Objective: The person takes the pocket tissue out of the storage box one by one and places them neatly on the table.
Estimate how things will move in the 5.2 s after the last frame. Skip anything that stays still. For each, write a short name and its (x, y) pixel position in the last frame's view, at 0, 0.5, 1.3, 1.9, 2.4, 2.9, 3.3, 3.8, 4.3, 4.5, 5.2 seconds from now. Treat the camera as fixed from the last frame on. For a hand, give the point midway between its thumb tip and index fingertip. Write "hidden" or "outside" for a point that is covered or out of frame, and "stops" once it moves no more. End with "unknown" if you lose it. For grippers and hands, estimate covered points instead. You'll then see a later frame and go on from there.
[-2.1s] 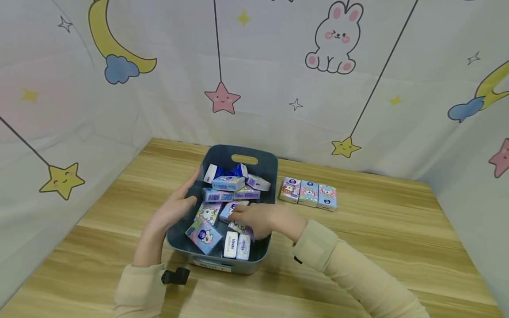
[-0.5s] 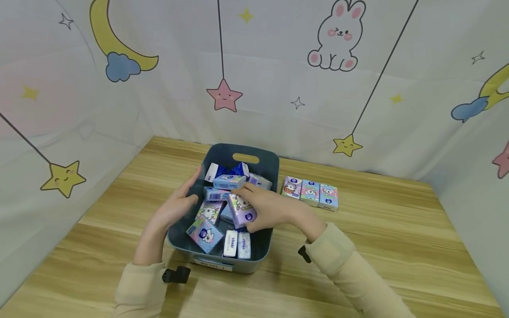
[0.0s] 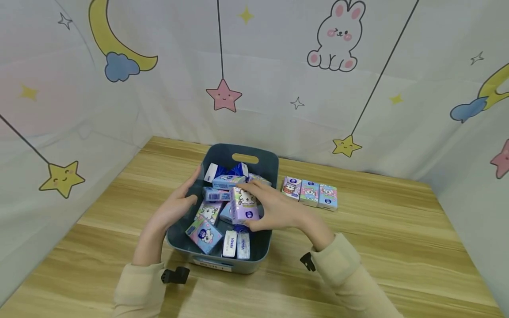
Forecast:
purple cartoon tissue pack: (245, 204) (258, 199) (280, 196) (305, 196) (317, 198) (330, 196) (342, 194) (346, 195) (348, 199) stops
right hand: (238, 202) (252, 196) (274, 195) (299, 197) (310, 198) (325, 196) (336, 194) (339, 194) (340, 197) stops

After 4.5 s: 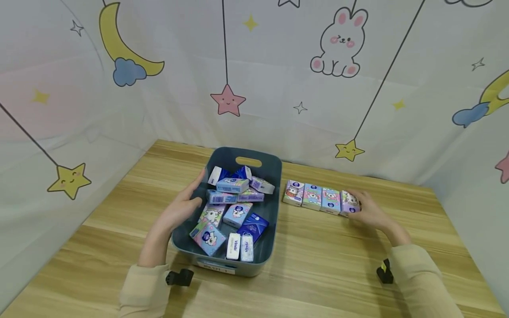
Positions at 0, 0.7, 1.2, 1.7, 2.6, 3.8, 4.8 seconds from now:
right hand: (341, 202) (339, 202) (339, 203) (334, 195) (275, 209) (245, 247) (240, 248)

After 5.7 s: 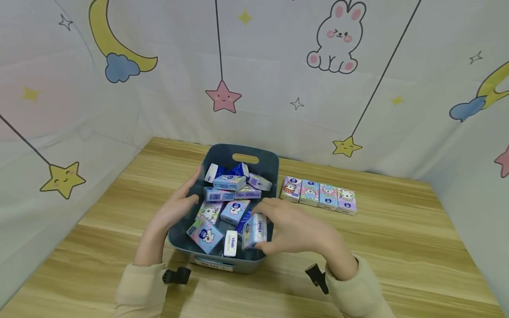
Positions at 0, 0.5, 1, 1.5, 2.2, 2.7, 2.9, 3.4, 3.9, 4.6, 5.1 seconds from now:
light blue moon-print tissue pack: (254, 231) (272, 206) (301, 193) (302, 200) (295, 211) (288, 211) stops
right hand: (250, 229) (277, 210) (307, 200) (303, 204) (289, 209) (279, 212) (276, 211) (278, 212) (282, 213) (284, 211) (277, 208)

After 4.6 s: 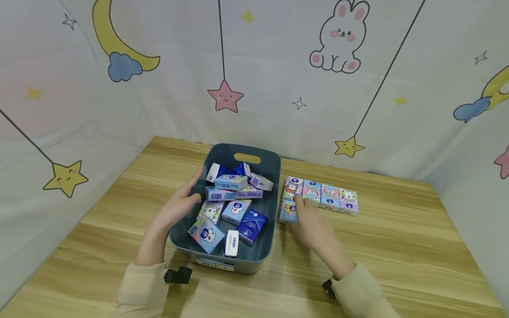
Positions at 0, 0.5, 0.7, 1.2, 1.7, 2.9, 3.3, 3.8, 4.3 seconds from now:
right hand: (286, 211) (279, 208) (271, 207) (242, 208) (224, 224) (220, 240) (219, 243) (221, 244) (225, 227)

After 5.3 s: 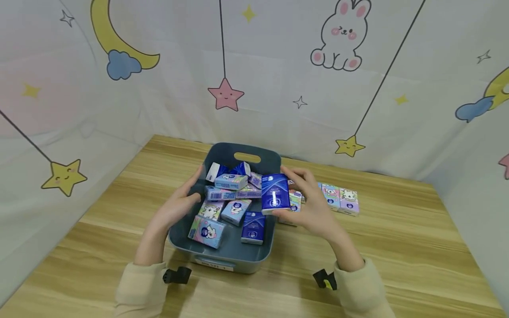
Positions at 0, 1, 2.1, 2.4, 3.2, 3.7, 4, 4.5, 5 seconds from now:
dark blue tissue pack: (275, 193) (316, 210) (311, 213) stops
right hand: (272, 189) (310, 206) (306, 211) (305, 212) (304, 212) (304, 212) (302, 208) (287, 199) (264, 203)

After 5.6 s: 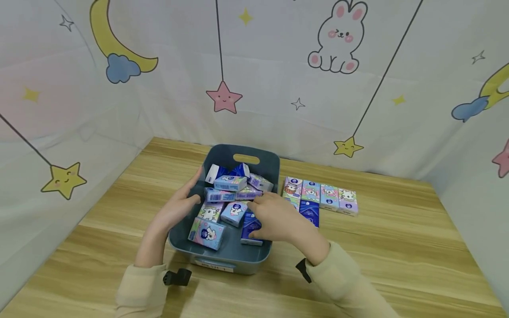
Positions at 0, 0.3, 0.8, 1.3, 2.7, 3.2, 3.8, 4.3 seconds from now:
dark blue tissue pack: (252, 229) (250, 229) (248, 233) (247, 234) (259, 206) (273, 204) (304, 208) (328, 212)
right hand: (246, 221) (250, 233) (246, 234) (242, 231) (252, 203) (268, 202) (298, 204) (322, 210)

